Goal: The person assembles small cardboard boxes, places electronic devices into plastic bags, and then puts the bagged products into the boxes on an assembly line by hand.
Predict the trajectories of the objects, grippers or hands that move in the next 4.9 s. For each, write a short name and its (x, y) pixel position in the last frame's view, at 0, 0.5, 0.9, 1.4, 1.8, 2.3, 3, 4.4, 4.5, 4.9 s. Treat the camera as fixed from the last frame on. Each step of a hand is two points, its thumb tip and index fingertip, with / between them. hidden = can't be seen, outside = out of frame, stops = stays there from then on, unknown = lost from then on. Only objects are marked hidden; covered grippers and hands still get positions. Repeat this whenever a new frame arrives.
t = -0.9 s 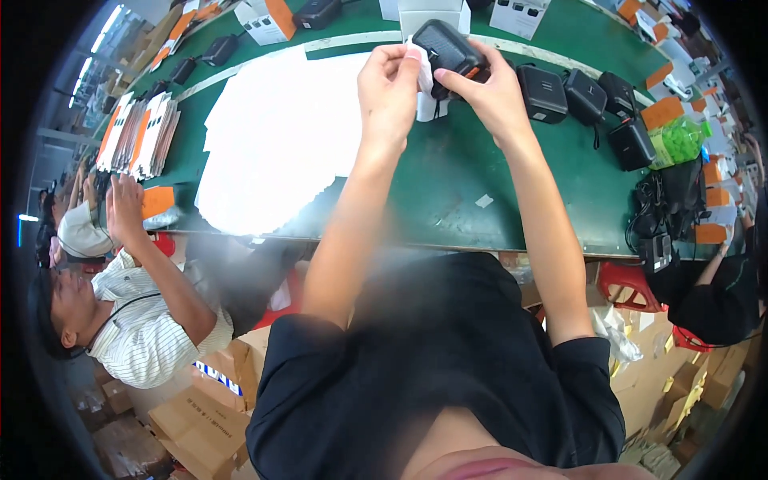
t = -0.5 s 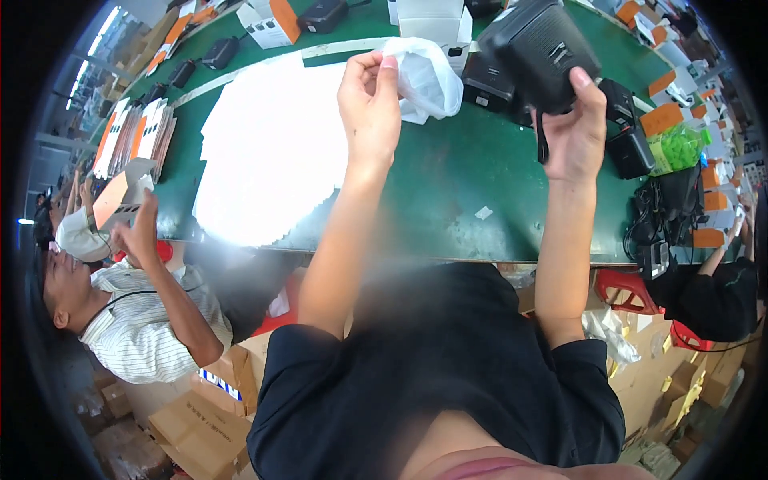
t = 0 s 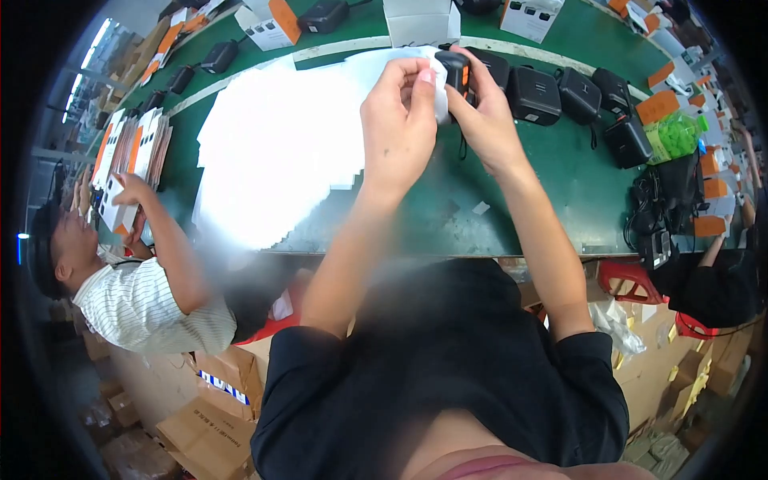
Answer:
black portable speaker: (451, 72) (496, 43) hidden hidden hidden hidden hidden hidden hidden hidden
white plastic bag: (408, 70) (477, 38) (411, 22) (399, 3) hidden hidden hidden hidden hidden hidden
white and orange cardboard box: (420, 24) (420, 24) (421, 58) (397, 14) hidden hidden hidden hidden hidden hidden
black portable speaker: (479, 5) (479, 5) (479, 5) (479, 5) (522, 14) outside (485, 84) (465, 56) (475, 66) (458, 48)
white plastic bag: hidden hidden hidden hidden hidden hidden (371, 78) (425, 63) (418, 74) (431, 31)
left hand: (435, 79)/(434, 77) (380, 5)/outside (424, 57)/(396, 28) (393, 18)/outside (338, 34)/(319, 25) (340, 113)/(320, 106) (359, 77)/(357, 84) (457, 60)/(456, 65) (471, 68)/(468, 71) (430, 41)/(439, 44)
right hand: (437, 90)/(451, 53) (470, 59)/(492, 19) (423, 38)/(416, 9) outside (507, 8)/(515, 4) outside (525, 67)/(497, 67) (474, 39)/(456, 33) (476, 37)/(456, 29) (464, 55)/(465, 28)

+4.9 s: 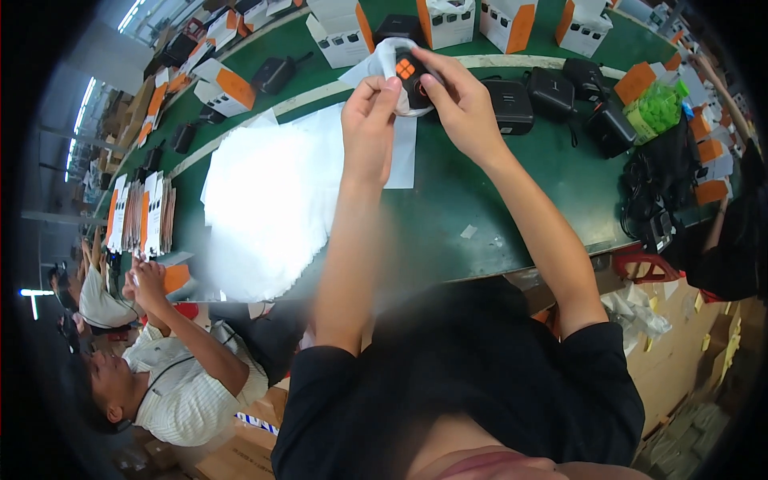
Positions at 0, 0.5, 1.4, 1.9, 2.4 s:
black portable speaker: (413, 79) outside hidden hidden hidden
white plastic bag: (384, 67) outside hidden hidden hidden
white plastic bag: (394, 154) (394, 154) (394, 154) (394, 154) (381, 120)
black portable speaker: (398, 28) (398, 28) (398, 28) (436, 28) hidden
left hand: (385, 78)/(395, 78) outside (421, 0)/outside (312, 134)/(305, 131) (398, 133)/(386, 128)
right hand: (423, 82)/(421, 53) outside outside (437, 35)/(438, 22) outside

